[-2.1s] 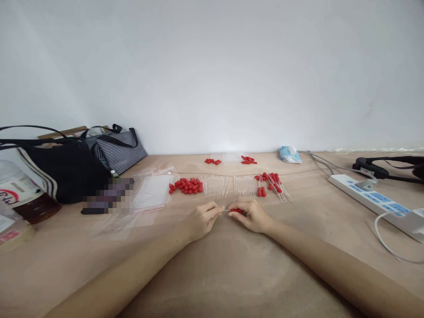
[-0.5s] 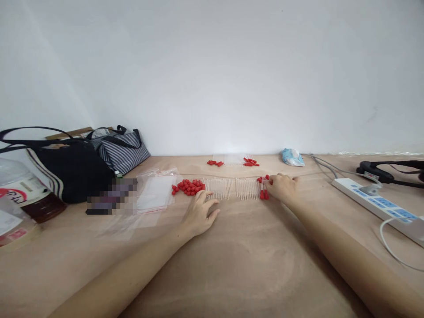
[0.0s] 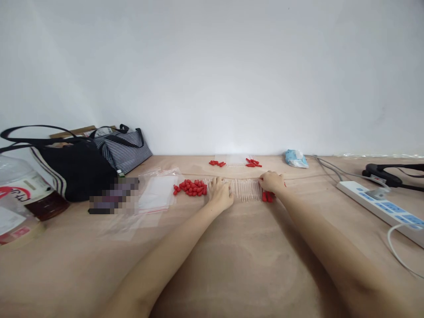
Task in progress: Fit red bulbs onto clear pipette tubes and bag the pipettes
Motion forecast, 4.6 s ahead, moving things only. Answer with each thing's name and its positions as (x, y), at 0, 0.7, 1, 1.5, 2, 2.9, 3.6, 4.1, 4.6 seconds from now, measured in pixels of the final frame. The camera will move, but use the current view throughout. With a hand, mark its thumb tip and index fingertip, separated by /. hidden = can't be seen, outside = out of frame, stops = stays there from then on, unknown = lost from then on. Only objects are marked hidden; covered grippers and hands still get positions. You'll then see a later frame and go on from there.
red pipette bulb: hidden (257, 192) (248, 201) (248, 205) (240, 205) (240, 212) (239, 217) (268, 196) (270, 195)
clear pipette tube: hidden hidden hidden hidden (222, 202) (229, 212) (229, 216) (257, 189) (267, 187)
left hand: (232, 193)/(230, 191) (233, 190)/(230, 188) (233, 188)/(229, 186) (233, 184)/(232, 183) (217, 205)/(224, 202) (218, 214)/(229, 211) (224, 219)/(233, 216) (217, 211)/(218, 193) (217, 212)/(220, 203)
right hand: (260, 180)/(260, 182) (254, 192)/(255, 191) (247, 203)/(245, 198) (247, 207)/(242, 206) (242, 206)/(234, 205) (236, 215)/(232, 216) (234, 219)/(229, 221) (261, 195)/(260, 195) (264, 192)/(265, 195)

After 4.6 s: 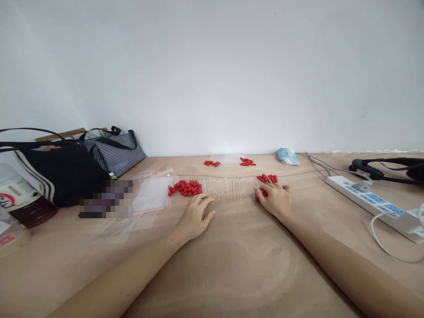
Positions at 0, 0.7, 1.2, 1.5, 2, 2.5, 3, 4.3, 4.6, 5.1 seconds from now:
red pipette bulb: hidden hidden (259, 177) (253, 178) (232, 203) (231, 206) (232, 210) (266, 188) (268, 188) hidden
clear pipette tube: hidden hidden hidden hidden (217, 205) (219, 207) (221, 210) (259, 182) hidden hidden
left hand: (212, 211)/(215, 202) (217, 207)/(218, 204) (238, 187)/(228, 184) (236, 183)/(229, 183) (215, 207)/(213, 209) (217, 209)/(216, 211) (218, 211)/(218, 215) (211, 209)/(214, 197) (211, 209)/(214, 203) (211, 209)/(213, 208)
right hand: (258, 189)/(259, 192) (263, 179)/(263, 178) (263, 177)/(263, 178) (256, 179)/(257, 180) (233, 205)/(226, 203) (231, 210)/(226, 210) (227, 213)/(225, 215) (262, 186)/(262, 188) (261, 185)/(262, 187) (263, 178)/(261, 180)

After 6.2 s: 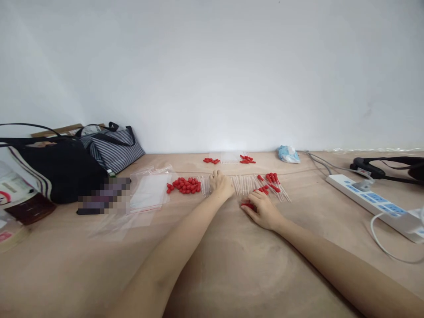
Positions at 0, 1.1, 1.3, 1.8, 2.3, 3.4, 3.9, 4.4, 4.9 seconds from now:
red pipette bulb: (246, 204) (231, 206) (230, 206) (232, 211) (232, 213) (265, 190) (267, 191) hidden hidden
red pipette bulb: hidden hidden hidden hidden hidden hidden hidden (279, 176) (245, 201)
left hand: (232, 183)/(227, 182) (211, 206)/(217, 206) (211, 207)/(218, 206) (211, 211)/(221, 209) (214, 213)/(222, 212) (210, 209)/(213, 201) (210, 209)/(212, 206) (229, 187)/(228, 185) (233, 182)/(230, 182)
right hand: (244, 208)/(243, 207) (230, 208)/(223, 207) (227, 212)/(224, 211) (229, 213)/(225, 214) (227, 217)/(223, 216) (266, 180)/(265, 186) (271, 187)/(264, 187) (269, 173)/(269, 174) (247, 206)/(241, 202)

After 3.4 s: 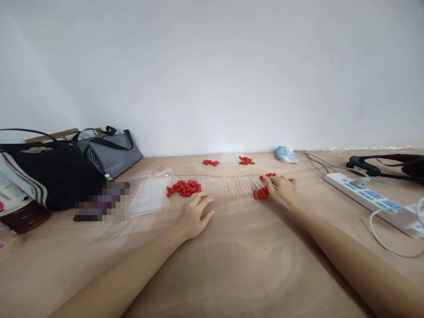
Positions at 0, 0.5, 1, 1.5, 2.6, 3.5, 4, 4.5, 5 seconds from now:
red pipette bulb: hidden hidden (278, 176) (246, 202) (245, 209) (235, 209) (235, 210) (236, 218) (235, 219)
clear pipette tube: hidden hidden hidden hidden (235, 179) (221, 209) (222, 210) (224, 216) (225, 217)
left hand: (211, 211)/(214, 202) (212, 211)/(214, 208) (230, 188)/(229, 186) (234, 183)/(230, 183) (235, 180)/(232, 182) (213, 212)/(219, 210) (214, 212)/(221, 210) (214, 218)/(223, 217) (219, 221)/(226, 219)
right hand: (266, 180)/(266, 186) (271, 187)/(264, 188) (269, 173)/(269, 174) (249, 206)/(242, 203) (247, 210)/(244, 210) (234, 212)/(226, 210) (231, 214)/(226, 213) (232, 220)/(226, 219) (230, 222)/(224, 221)

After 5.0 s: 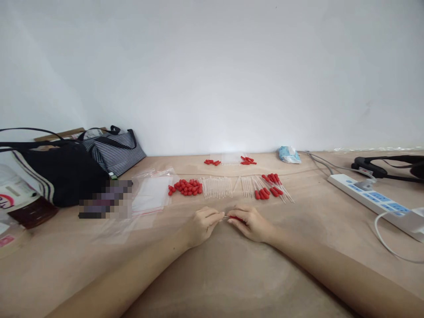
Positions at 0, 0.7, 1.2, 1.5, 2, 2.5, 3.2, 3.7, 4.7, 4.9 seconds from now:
red pipette bulb: (235, 218) (273, 187) (276, 191) (276, 191) hidden hidden hidden hidden hidden hidden
clear pipette tube: (225, 216) (265, 181) hidden hidden hidden hidden hidden hidden hidden hidden
red pipette bulb: hidden hidden hidden hidden hidden hidden (209, 187) (218, 207) (218, 210) (218, 213)
clear pipette tube: hidden hidden hidden hidden hidden hidden (250, 182) (231, 205) (229, 209) (229, 211)
left hand: (220, 220)/(227, 219) (212, 212)/(217, 197) (213, 212)/(218, 201) (213, 212)/(217, 203) (202, 190)/(200, 189) (203, 185)/(200, 187) (211, 189)/(211, 188) (221, 209)/(224, 210) (221, 210)/(224, 213) (222, 213)/(224, 214)
right hand: (230, 222)/(224, 221) (268, 186)/(269, 187) (282, 174)/(278, 182) (277, 177)/(278, 181) (253, 187)/(255, 190) (249, 187)/(252, 188) (251, 185)/(251, 186) (240, 208)/(233, 207) (236, 213)/(229, 210) (236, 213)/(229, 211)

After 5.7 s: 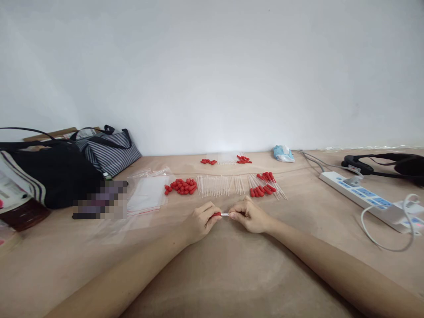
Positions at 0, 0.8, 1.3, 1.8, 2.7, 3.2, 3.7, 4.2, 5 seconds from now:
red pipette bulb: (217, 214) (213, 209) (264, 175) hidden hidden hidden hidden hidden hidden
clear pipette tube: (226, 215) (224, 210) (267, 183) hidden hidden hidden hidden hidden hidden
red pipette bulb: hidden hidden hidden hidden (190, 186) (213, 201) (210, 206) (214, 214) (246, 174)
clear pipette tube: hidden hidden hidden hidden (237, 190) (226, 202) (222, 208) (225, 214) (252, 182)
left hand: (220, 216)/(221, 218) (217, 211)/(220, 205) (211, 209)/(212, 202) (210, 210)/(212, 207) (194, 186)/(193, 187) (211, 204)/(215, 196) (216, 207)/(217, 207) (219, 215)/(220, 218) (208, 209)/(210, 204)
right hand: (229, 215)/(233, 224) (230, 212)/(226, 213) (264, 184)/(263, 182) (247, 183)/(249, 185) (243, 194)/(242, 195) (234, 208)/(229, 207) (230, 213)/(226, 212) (232, 216)/(227, 217) (253, 183)/(251, 182)

